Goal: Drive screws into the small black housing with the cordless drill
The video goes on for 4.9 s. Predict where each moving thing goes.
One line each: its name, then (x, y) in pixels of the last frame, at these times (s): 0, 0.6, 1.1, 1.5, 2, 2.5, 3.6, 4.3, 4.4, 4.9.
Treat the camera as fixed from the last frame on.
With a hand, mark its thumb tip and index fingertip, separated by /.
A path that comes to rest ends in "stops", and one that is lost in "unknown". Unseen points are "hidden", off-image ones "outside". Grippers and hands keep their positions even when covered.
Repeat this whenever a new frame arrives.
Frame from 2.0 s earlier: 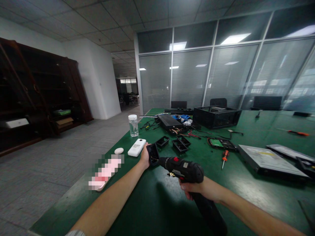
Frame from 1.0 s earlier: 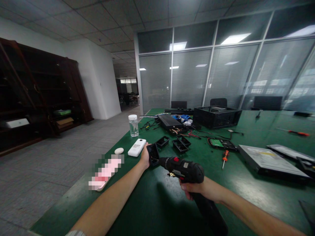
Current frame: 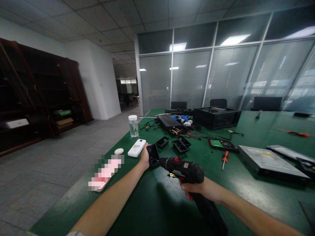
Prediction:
right hand: (182, 188)/(183, 187) (182, 188)/(183, 187) (182, 188)/(182, 186) (182, 189)/(180, 186) (186, 182)/(177, 174) (183, 189)/(179, 180) stops

